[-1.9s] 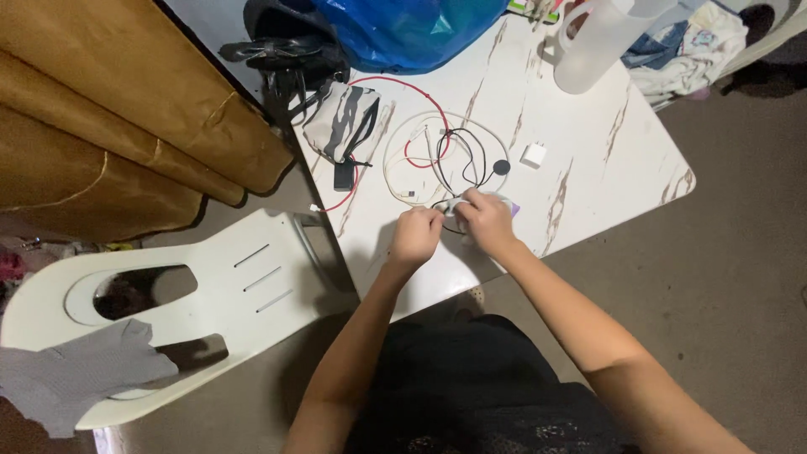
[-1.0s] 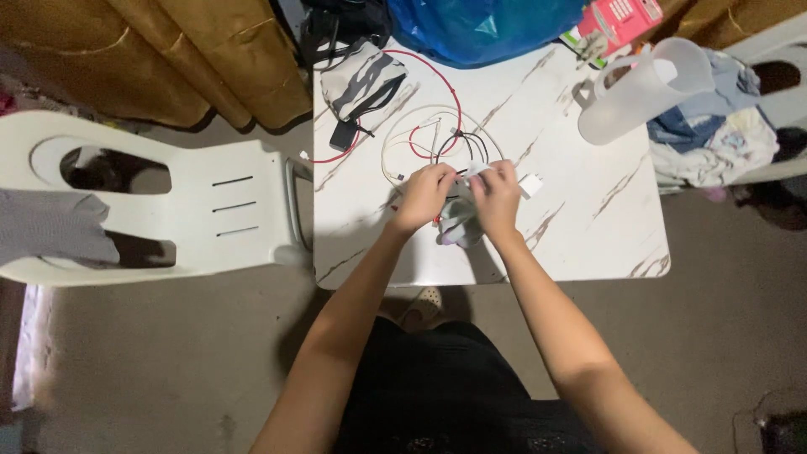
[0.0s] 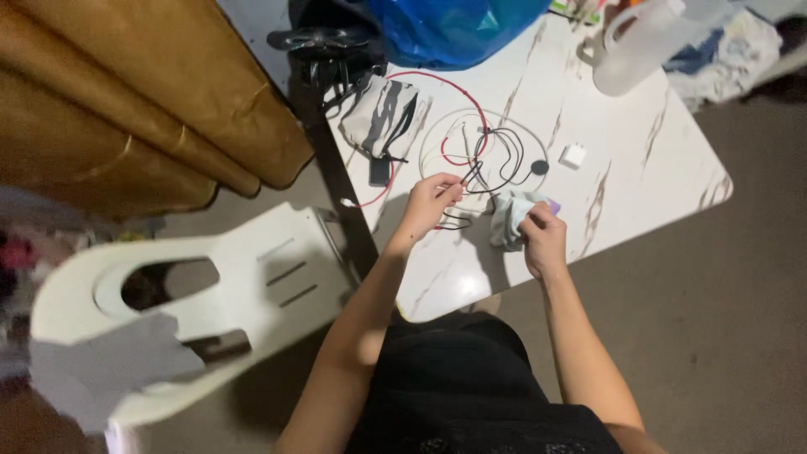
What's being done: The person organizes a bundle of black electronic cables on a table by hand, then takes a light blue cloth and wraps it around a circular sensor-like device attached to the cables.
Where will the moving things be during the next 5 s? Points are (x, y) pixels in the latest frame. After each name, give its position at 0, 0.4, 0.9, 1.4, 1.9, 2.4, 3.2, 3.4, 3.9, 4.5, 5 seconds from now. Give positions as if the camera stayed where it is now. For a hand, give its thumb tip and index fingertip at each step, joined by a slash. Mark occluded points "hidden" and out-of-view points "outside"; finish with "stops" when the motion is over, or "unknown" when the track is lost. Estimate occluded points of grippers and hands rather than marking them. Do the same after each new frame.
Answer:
light blue cloth with purple trim: (514, 217) (492, 241) (470, 256) (513, 254) (509, 250) (492, 241) (447, 254) (444, 255) (464, 262) (477, 256) (468, 245)
black cable with red connectors: (474, 177) (454, 200) (472, 196) (502, 185) (505, 187) (492, 177) (466, 183) (468, 185) (475, 190) (481, 187) (474, 194)
left hand: (458, 187)/(461, 185) (433, 218)/(437, 214) (457, 229)/(460, 225) (486, 208)/(493, 203) (499, 211)/(504, 202) (477, 196)/(482, 191) (455, 207)/(459, 203) (460, 208)/(459, 206) (478, 218)/(468, 208) (472, 192)/(481, 183) (468, 214)/(467, 209)
right hand: (519, 219)/(516, 213) (493, 238)/(493, 235) (490, 242)/(476, 237) (554, 233)/(536, 223) (547, 218)/(524, 216) (520, 212)/(495, 210) (442, 246)/(456, 217) (452, 250)/(459, 224) (466, 270)/(459, 249) (503, 215)/(490, 209) (487, 188)/(481, 191)

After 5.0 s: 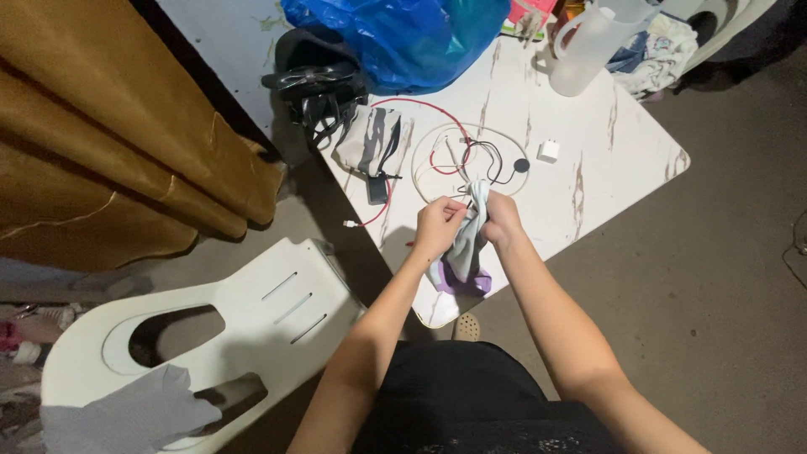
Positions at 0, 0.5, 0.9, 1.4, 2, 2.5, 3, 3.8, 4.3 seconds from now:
light blue cloth with purple trim: (467, 242) (460, 245) (464, 244) (462, 248) (472, 246) (490, 230) (490, 235) (500, 229) (492, 237)
black cable with red connectors: (465, 193) (460, 195) (466, 192) (465, 199) (476, 211) (486, 214) (500, 205) (496, 217) (458, 220)
left hand: (464, 211)/(461, 208) (458, 217)/(456, 216) (464, 227)/(461, 224) (465, 224)/(461, 225) (471, 229)/(466, 229) (473, 229)/(469, 221) (498, 149)/(504, 154) (497, 224)/(486, 210) (456, 213)/(456, 207)
right hand: (476, 187)/(471, 190) (468, 193)/(464, 197) (482, 194)/(477, 194) (471, 204)/(466, 206) (483, 202)/(476, 204) (504, 187)/(497, 188) (502, 204)/(499, 204) (505, 204)/(495, 203) (508, 210)/(491, 206)

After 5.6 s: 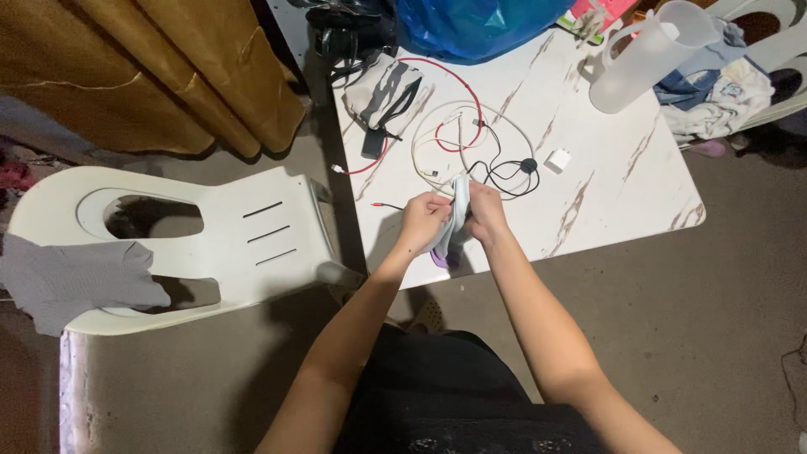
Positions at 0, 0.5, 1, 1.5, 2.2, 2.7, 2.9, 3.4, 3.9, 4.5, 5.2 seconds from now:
light blue cloth with purple trim: (451, 222) (461, 209) (443, 225) (449, 230) (452, 231) (453, 224) (452, 222) (448, 217) (449, 205) (463, 163) (469, 185)
black cable with red connectors: (454, 199) (465, 206) (453, 211) (465, 202) (470, 195) (462, 190) (454, 191) (449, 179) (445, 193) (444, 177) (423, 195)
left hand: (448, 209)/(449, 204) (455, 224)/(457, 219) (448, 172)/(457, 178) (459, 144)/(463, 146) (467, 128)/(464, 115) (459, 201)/(454, 195) (456, 203)/(452, 197) (448, 202)/(448, 196) (441, 194)/(442, 188) (427, 191)/(430, 181) (457, 165)/(463, 159)
right hand: (463, 183)/(454, 182) (482, 165)/(478, 169) (449, 199)/(441, 203) (468, 208)/(454, 205) (472, 216)/(457, 215) (466, 197)/(456, 190) (467, 189)/(465, 179) (463, 176)/(455, 177) (468, 162)/(463, 161) (502, 103)/(496, 102) (503, 174)/(494, 168)

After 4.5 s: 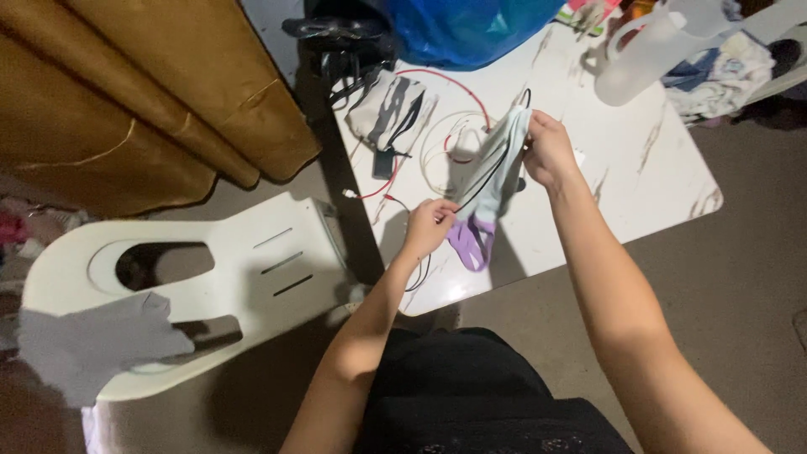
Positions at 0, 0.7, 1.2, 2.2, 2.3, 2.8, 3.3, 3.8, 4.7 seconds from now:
light blue cloth with purple trim: (487, 183) (496, 206) (562, 216) (522, 220) (526, 221) (510, 210) (534, 210) (521, 219) (508, 218)
black cable with red connectors: (469, 199) (449, 219) (429, 210) (464, 207) (465, 207) (478, 214) (456, 205) (442, 225) (426, 215)
left hand: (453, 215)/(455, 204) (482, 187)/(487, 179) (449, 179)/(455, 175) (469, 208)/(465, 208) (471, 208)/(465, 209) (478, 220)/(473, 219) (447, 214)/(446, 207) (496, 204)/(492, 210) (497, 188)/(494, 181)
right hand: (523, 120)/(517, 119) (531, 192)/(520, 186) (603, 167)/(596, 163) (493, 208)/(495, 199) (485, 212)/(487, 205) (515, 186)/(513, 180) (549, 171)/(552, 166) (526, 192)/(529, 185) (517, 189)/(514, 185)

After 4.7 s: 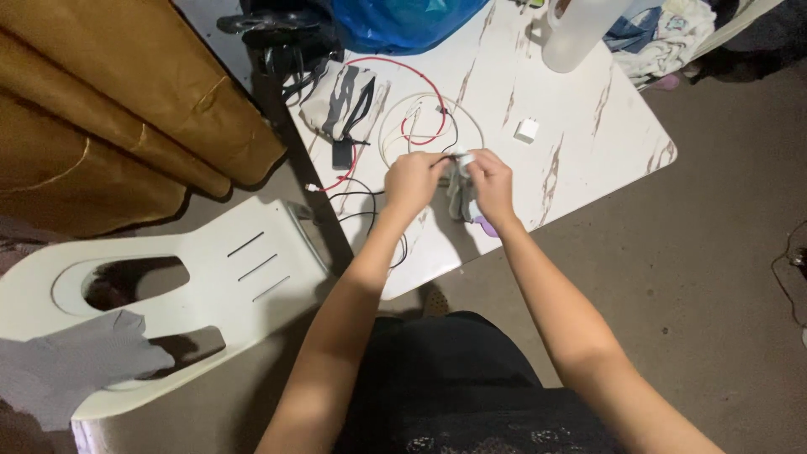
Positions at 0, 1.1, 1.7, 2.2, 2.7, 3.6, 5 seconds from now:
light blue cloth with purple trim: (467, 192) (458, 205) (467, 195) (456, 214) (448, 212) (424, 213) (399, 210)
black cable with red connectors: (385, 198) (402, 210) (396, 220) (399, 218) (393, 219) (395, 216) (392, 184)
left hand: (447, 162)/(445, 155) (465, 193)/(460, 194) (452, 181)/(451, 176) (460, 188)/(457, 189) (436, 170)/(441, 161) (422, 152)/(420, 153) (382, 87)/(392, 95)
right hand: (470, 162)/(468, 158) (485, 160)/(475, 158) (505, 155)/(488, 152) (471, 176)/(468, 168) (467, 164)/(445, 167) (430, 169)/(419, 169) (413, 186)/(404, 188)

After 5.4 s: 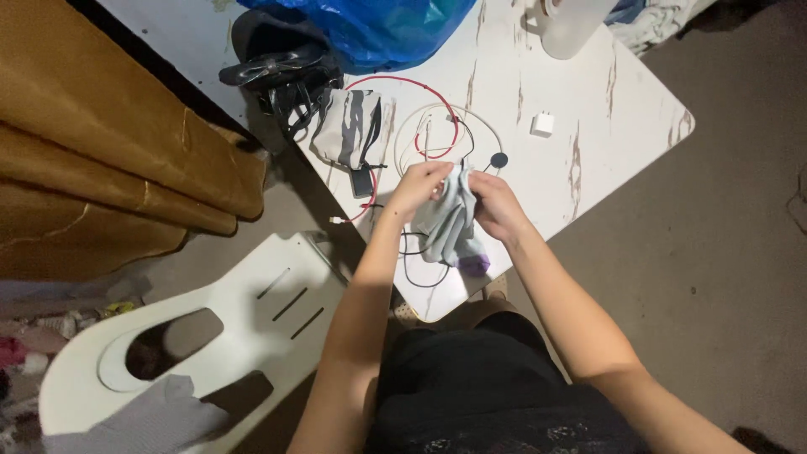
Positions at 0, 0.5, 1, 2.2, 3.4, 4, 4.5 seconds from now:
light blue cloth with purple trim: (449, 218) (469, 204) (470, 199) (463, 192) (454, 200) (454, 209) (458, 212)
black cable with red connectors: (421, 236) (440, 201) (449, 211) (441, 220) (457, 220) (461, 206) (475, 196)
left hand: (450, 168)/(458, 170) (449, 147)/(453, 139) (460, 130)/(455, 128) (456, 182)/(453, 181) (464, 144)/(469, 146) (460, 149)/(460, 147) (424, 103)/(425, 110)
right hand: (469, 177)/(457, 177) (496, 145)/(476, 151) (476, 146)/(463, 148) (475, 144)/(464, 148) (474, 151)/(464, 157) (468, 162)/(463, 168) (484, 183)/(478, 186)

